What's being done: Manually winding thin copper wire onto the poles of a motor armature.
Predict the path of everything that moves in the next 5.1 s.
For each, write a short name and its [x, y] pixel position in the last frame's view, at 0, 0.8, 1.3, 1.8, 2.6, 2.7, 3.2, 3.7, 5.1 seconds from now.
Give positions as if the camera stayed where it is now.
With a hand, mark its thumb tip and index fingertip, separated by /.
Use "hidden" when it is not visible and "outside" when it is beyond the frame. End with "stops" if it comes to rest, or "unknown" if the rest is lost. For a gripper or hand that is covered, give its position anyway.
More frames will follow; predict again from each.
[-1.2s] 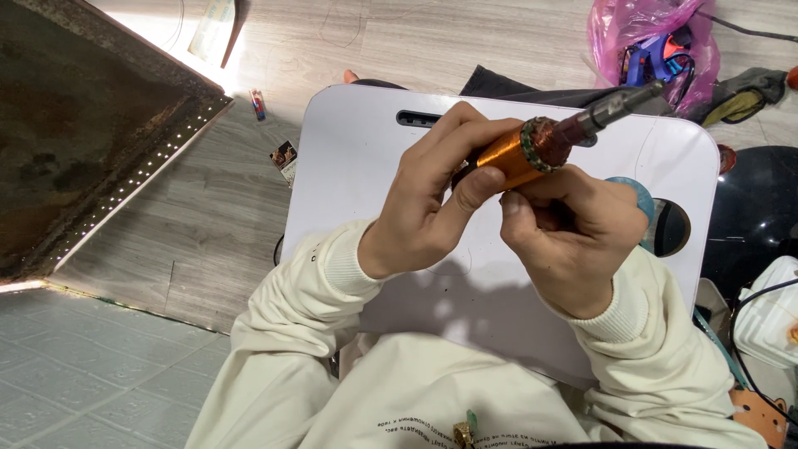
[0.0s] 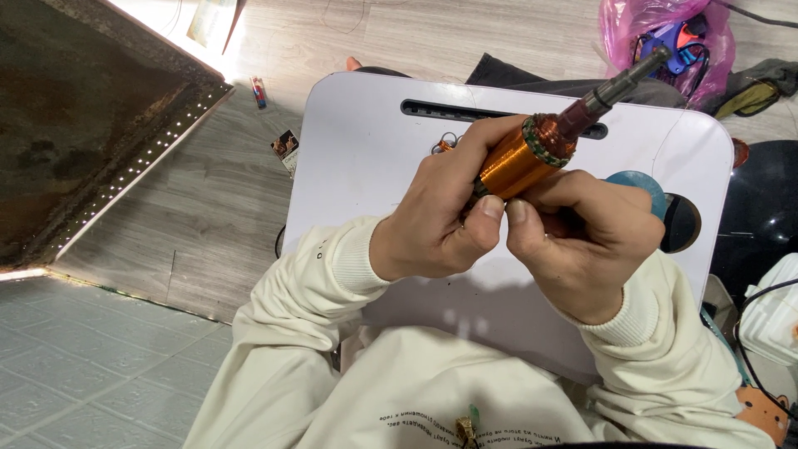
copper-wound motor armature: [551, 137] [545, 136] [543, 137] [535, 124] [554, 144] [555, 145] [552, 147] [515, 136] [553, 128]
left hand: [502, 196]/[528, 123] [500, 202]/[537, 133] [501, 198]/[533, 134] [502, 180]/[521, 110] [491, 197]/[532, 125] [488, 201]/[534, 133] [503, 203]/[529, 136] [501, 194]/[498, 123] [479, 154]/[545, 101]
right hand: [513, 195]/[535, 215] [511, 199]/[530, 213] [510, 198]/[527, 211] [520, 172]/[532, 189] [529, 200]/[536, 211] [526, 202]/[537, 209] [523, 203]/[534, 209] [506, 191]/[528, 192] [530, 179]/[536, 190]

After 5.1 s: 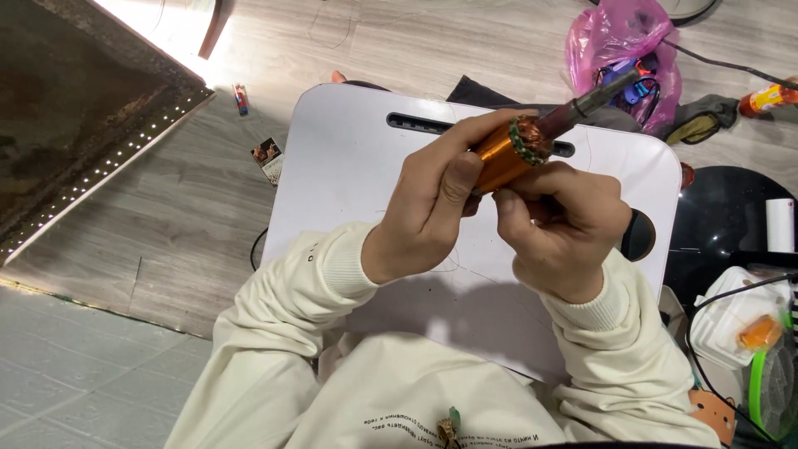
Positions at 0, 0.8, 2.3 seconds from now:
copper-wound motor armature: [530, 141] [533, 135] [534, 163]
left hand: [469, 158]/[524, 117] [487, 183]/[525, 109] [477, 210]/[521, 140]
right hand: [509, 187]/[514, 197] [513, 192]/[523, 202] [506, 203]/[514, 219]

